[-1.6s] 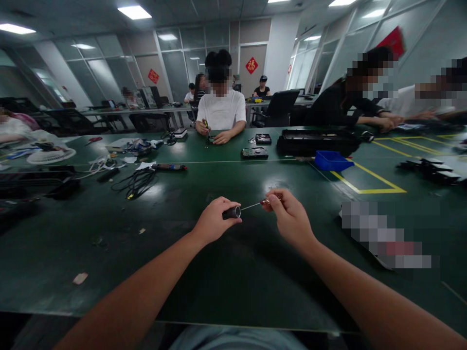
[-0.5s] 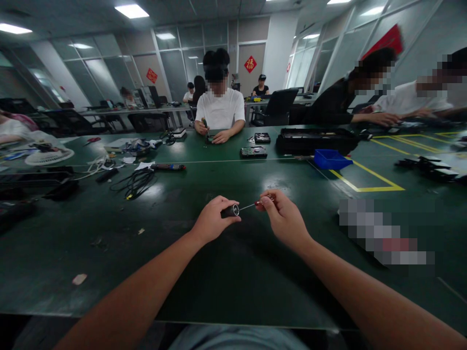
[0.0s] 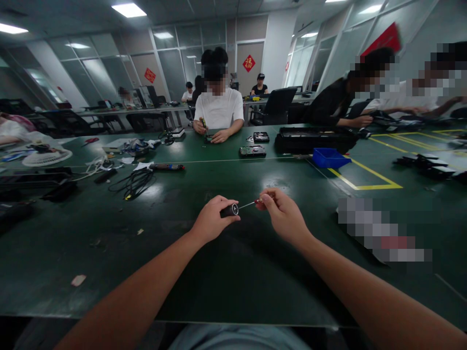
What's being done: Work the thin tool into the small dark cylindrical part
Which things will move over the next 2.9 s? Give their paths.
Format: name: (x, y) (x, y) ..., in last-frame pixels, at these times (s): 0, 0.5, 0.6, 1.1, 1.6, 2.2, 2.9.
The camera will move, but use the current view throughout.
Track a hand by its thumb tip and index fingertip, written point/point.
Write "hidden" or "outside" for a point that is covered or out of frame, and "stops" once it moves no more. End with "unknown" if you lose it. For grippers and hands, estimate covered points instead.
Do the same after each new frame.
left hand: (238, 218)/(238, 202) (238, 219)/(239, 204) (238, 220)/(239, 205) (239, 222)/(240, 207) (239, 223)/(240, 209) (238, 220)/(238, 207) (234, 215)/(238, 213)

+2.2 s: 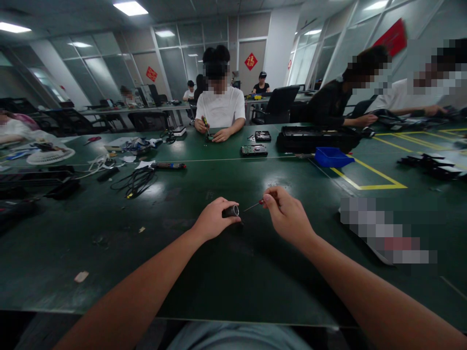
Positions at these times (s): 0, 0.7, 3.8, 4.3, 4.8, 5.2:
small dark cylindrical part: (231, 212) (227, 213) hidden hidden (45, 200) (167, 188)
right hand: (265, 195)/(263, 199) (265, 196)/(262, 198) (261, 197)/(257, 201) (260, 198)/(256, 200) (258, 198)/(254, 195) (258, 201)/(254, 195)

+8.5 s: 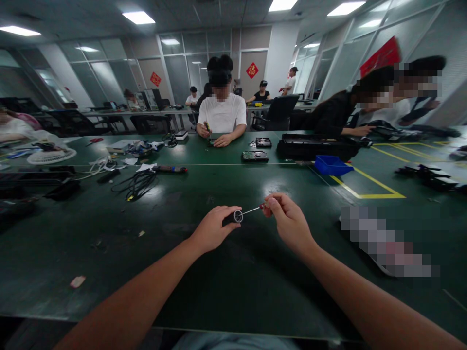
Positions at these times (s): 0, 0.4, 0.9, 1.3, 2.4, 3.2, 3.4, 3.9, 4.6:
right hand: (269, 198)/(264, 202) (260, 208)/(262, 211) (262, 203)/(256, 211) (265, 205)/(257, 209) (271, 196)/(266, 200) (262, 206)/(260, 207) (265, 205)/(262, 205) (260, 211)/(258, 211) (264, 207)/(261, 207)

